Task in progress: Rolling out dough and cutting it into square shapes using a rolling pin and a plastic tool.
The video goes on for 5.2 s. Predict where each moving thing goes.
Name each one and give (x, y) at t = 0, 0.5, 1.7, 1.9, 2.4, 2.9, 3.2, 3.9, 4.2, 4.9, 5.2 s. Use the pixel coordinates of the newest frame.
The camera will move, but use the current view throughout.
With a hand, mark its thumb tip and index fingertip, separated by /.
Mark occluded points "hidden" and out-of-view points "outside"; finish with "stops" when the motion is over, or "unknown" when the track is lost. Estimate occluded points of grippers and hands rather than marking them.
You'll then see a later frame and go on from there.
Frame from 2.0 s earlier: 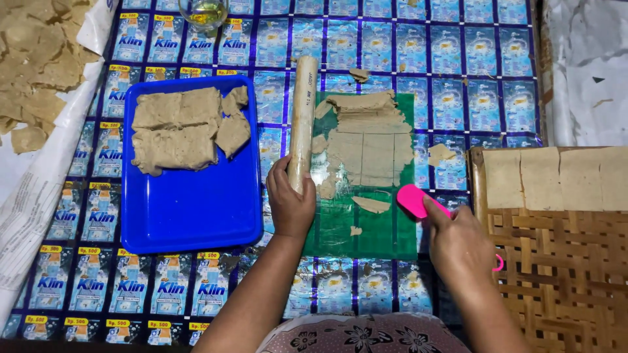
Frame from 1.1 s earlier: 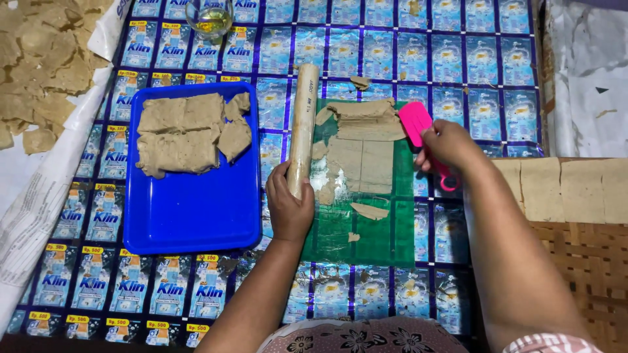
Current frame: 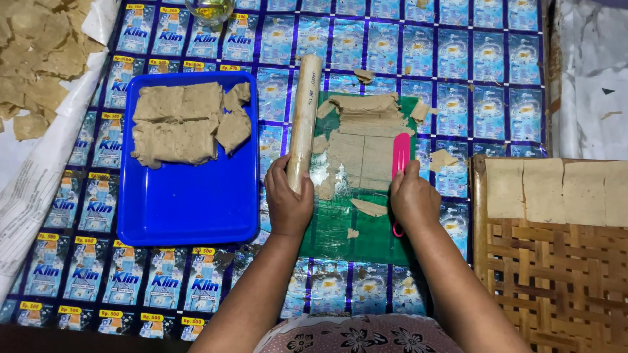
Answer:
pink plastic spatula: (400, 174) (400, 170) (411, 130) (410, 133) (408, 117) (431, 147) (418, 150) (423, 180) (425, 190) stops
cut dough square: (377, 162) (377, 162) (377, 162) (377, 162) (377, 162) (377, 162) (377, 162) (371, 172) (371, 192) (435, 257) (512, 288)
left hand: (304, 175)/(287, 155) (304, 175)/(288, 155) (307, 177)/(289, 157) (307, 175)/(290, 155) (308, 176)/(290, 156) (309, 175)/(291, 156) (353, 169)/(353, 158) (343, 165)/(366, 162) (335, 178)/(362, 181) (414, 200)/(405, 230) (454, 242)/(450, 232)
right hand: (398, 173)/(411, 171) (398, 167)/(410, 166) (412, 132)/(416, 127) (412, 137)/(415, 132) (413, 119)/(412, 116) (429, 143)/(440, 144) (420, 145)/(431, 145) (430, 190)/(435, 186) (429, 202)/(439, 192) (491, 247)/(450, 244) (553, 282)/(509, 268)

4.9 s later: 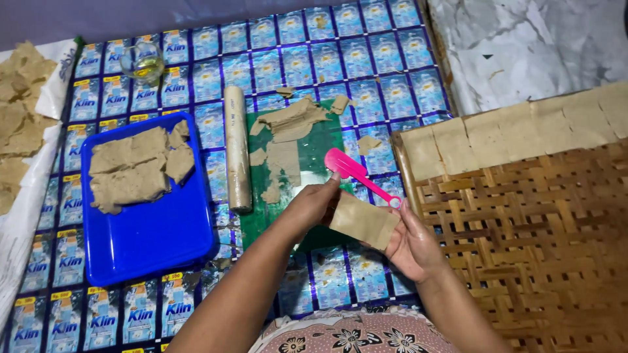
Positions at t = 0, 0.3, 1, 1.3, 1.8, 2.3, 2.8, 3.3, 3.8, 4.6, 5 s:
pipe rolling pin: (237, 149) (237, 149) (237, 149) (237, 149) (237, 149) (237, 149) (237, 149) (237, 149) (238, 145) (222, 133) (198, 123)
pink plastic spatula: (361, 176) (361, 176) (361, 176) (361, 176) (361, 176) (361, 176) (361, 176) (361, 176) (369, 171) (341, 125) (336, 106)
cut dough square: (364, 221) (436, 233) outside outside outside outside outside outside hidden hidden hidden
left hand: (337, 177)/(340, 206) (380, 206)/(381, 201) (421, 242)/(420, 214) (426, 241)/(423, 214) (428, 237)/(425, 212) (427, 238)/(426, 212) (424, 236)/(425, 211) (352, 220)/(362, 215) (262, 211)/(257, 187) (269, 180)/(259, 151) (274, 126)/(277, 109)
right hand: (409, 201)/(376, 208) (468, 220)/(435, 219) outside outside outside outside outside (506, 190)/(504, 180) (383, 183)/(369, 169) (339, 127)/(340, 122) (334, 104)/(335, 100)

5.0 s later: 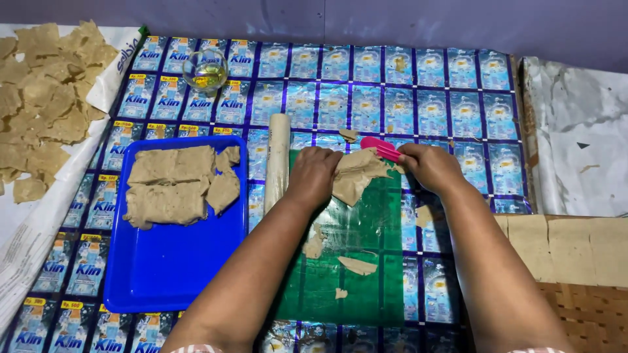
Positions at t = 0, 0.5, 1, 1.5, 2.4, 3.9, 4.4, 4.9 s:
pipe rolling pin: (277, 172) (277, 172) (277, 172) (288, 178) (360, 180) (362, 191) (360, 229) (358, 195)
pink plastic spatula: (397, 156) (401, 198) (381, 198) (354, 277) (354, 283) stops
leftover dough sheet: (355, 173) (359, 179) (362, 186) (357, 203) stops
left hand: (335, 170)/(341, 154) (339, 201)/(351, 185) (361, 209)/(353, 176) (288, 209)/(265, 178) (333, 162)/(326, 166) (330, 161)/(324, 131) (329, 226)/(322, 199) (327, 170)/(322, 148)
right hand: (399, 159)/(399, 152) (403, 210)/(398, 197) (391, 223)/(381, 192) (361, 282)/(354, 263) (390, 163)/(396, 172) (387, 166)/(390, 138) (384, 240)/(404, 207) (381, 174)/(397, 148)

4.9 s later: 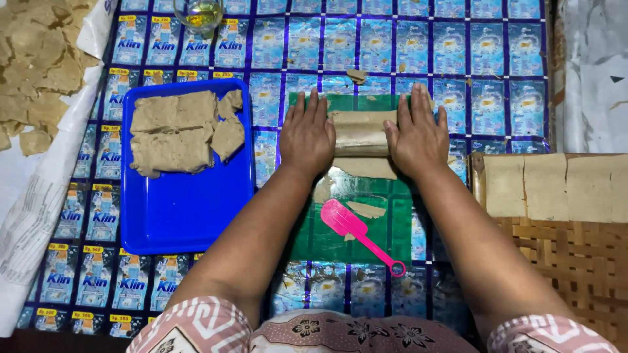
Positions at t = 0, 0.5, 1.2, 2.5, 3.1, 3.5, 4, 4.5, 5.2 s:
pipe rolling pin: (362, 143) (365, 156) (362, 169) (363, 186) (366, 138) (363, 144) (363, 170) (362, 194) (360, 190)
left hand: (330, 123)/(323, 99) (326, 132)/(317, 101) (330, 150)/(323, 123) (335, 188)/(322, 156) (333, 92)/(319, 63) (328, 115)/(320, 78) (335, 170)/(327, 142) (335, 210)/(329, 178) (337, 207)/(327, 173)
right hand: (387, 125)/(405, 96) (392, 127)/(401, 110) (395, 151)/(412, 125) (389, 194)/(415, 161) (396, 91)/(407, 66) (385, 110)/(395, 80) (386, 169)/(400, 138) (386, 210)/(405, 176) (380, 208)/(405, 173)

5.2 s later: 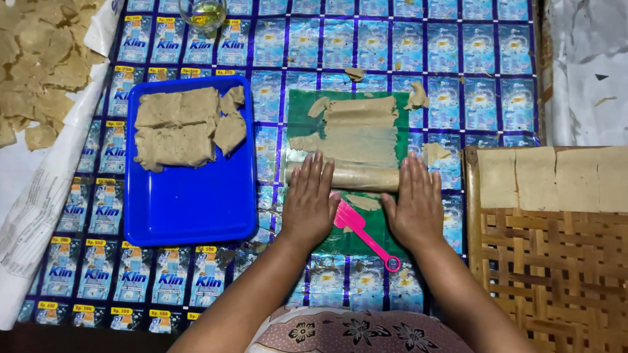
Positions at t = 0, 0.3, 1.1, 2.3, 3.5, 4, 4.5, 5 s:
pipe rolling pin: (363, 177) (366, 149) (367, 122) (367, 150) (302, 172) (303, 174) (305, 170) (308, 165)
pink plastic spatula: (359, 229) (359, 229) (359, 229) (359, 229) (414, 250) (401, 240) (402, 228) (401, 199)
left hand: (340, 195)/(330, 161) (344, 131)/(330, 101) (338, 86)/(323, 49) (343, 151)/(333, 118) (306, 218)/(285, 192) (307, 219)/(286, 195) (309, 216)/(289, 191) (311, 212)/(292, 188)
right hand: (382, 195)/(407, 161) (389, 128)/(405, 104) (383, 79)/(402, 48) (389, 147)/(405, 113) (408, 254)/(420, 253) (397, 245)/(409, 243) (398, 232)/(410, 230) (398, 197)/(409, 196)

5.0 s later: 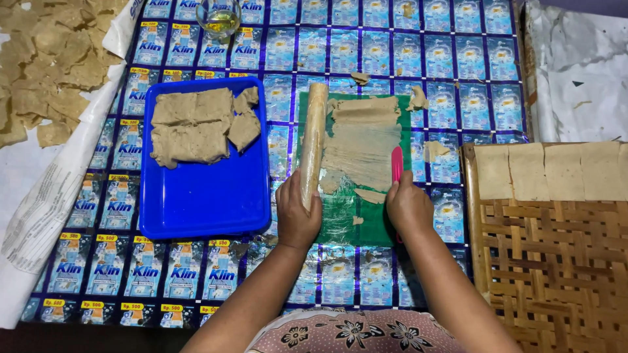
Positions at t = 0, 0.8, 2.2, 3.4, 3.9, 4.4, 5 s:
pipe rolling pin: (313, 147) (314, 144) (308, 132) stops
pink plastic spatula: (397, 183) (403, 174) (376, 220) (368, 176) (373, 151) (442, 131) (426, 128)
left hand: (314, 193)/(297, 170) (316, 192)/(298, 167) (348, 207)/(347, 199) (336, 198)/(337, 185) stops
right hand: (394, 182)/(404, 181) (400, 173)/(409, 171) (376, 220)/(384, 220) (365, 176)/(375, 175) (373, 149)/(381, 146) (442, 132)/(444, 129) (424, 130)/(425, 127)

